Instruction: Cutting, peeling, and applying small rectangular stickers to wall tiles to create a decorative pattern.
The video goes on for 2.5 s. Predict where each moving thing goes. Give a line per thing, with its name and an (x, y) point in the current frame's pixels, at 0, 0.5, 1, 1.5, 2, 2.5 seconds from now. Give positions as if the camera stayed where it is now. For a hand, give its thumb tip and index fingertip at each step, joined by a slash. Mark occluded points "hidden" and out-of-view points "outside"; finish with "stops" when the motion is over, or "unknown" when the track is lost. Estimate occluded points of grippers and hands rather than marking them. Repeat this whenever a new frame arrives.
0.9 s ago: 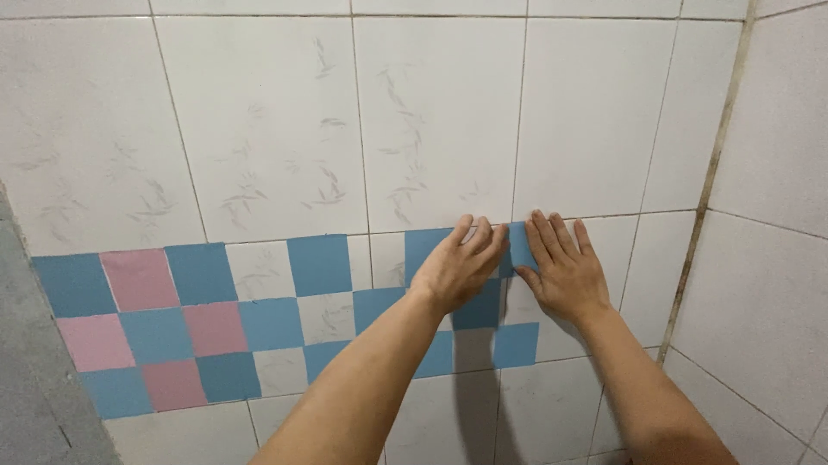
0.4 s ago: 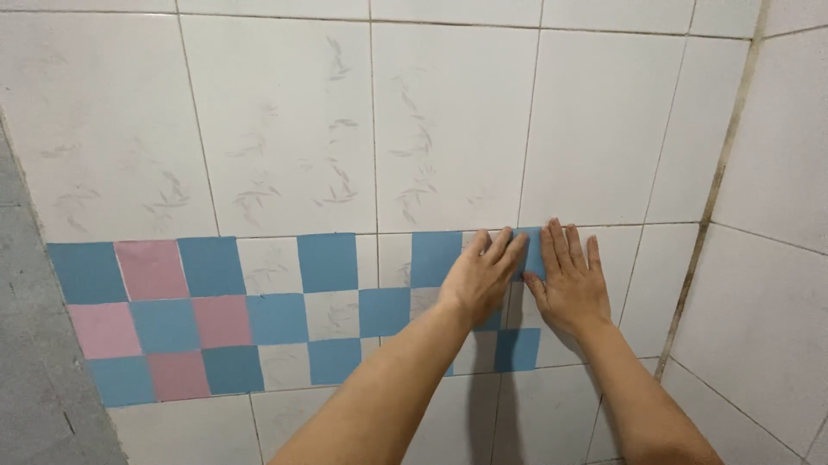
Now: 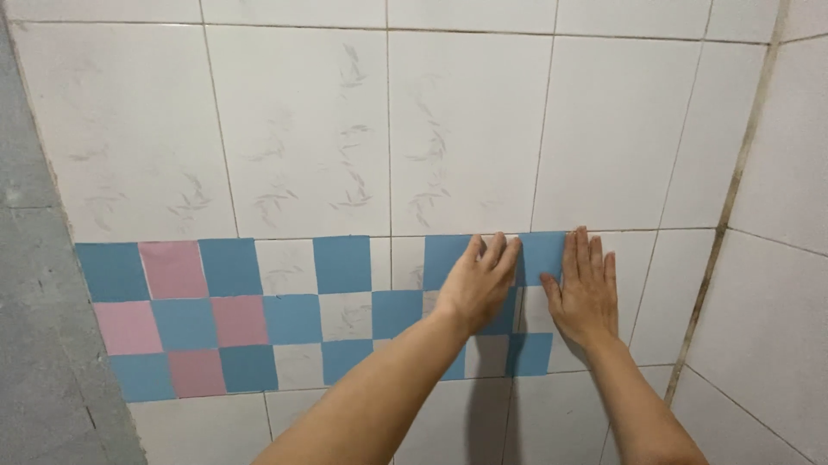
left hand: (492, 291)/(513, 260) (491, 313)/(514, 285) (427, 339)/(450, 307) (432, 332)/(455, 313) (464, 329)/(472, 310) (465, 328)/(469, 314)
right hand: (545, 275)/(566, 235) (550, 280)/(565, 236) (546, 272)/(575, 256) (542, 266)/(561, 260) (550, 267)/(556, 270) (551, 268)/(559, 267)

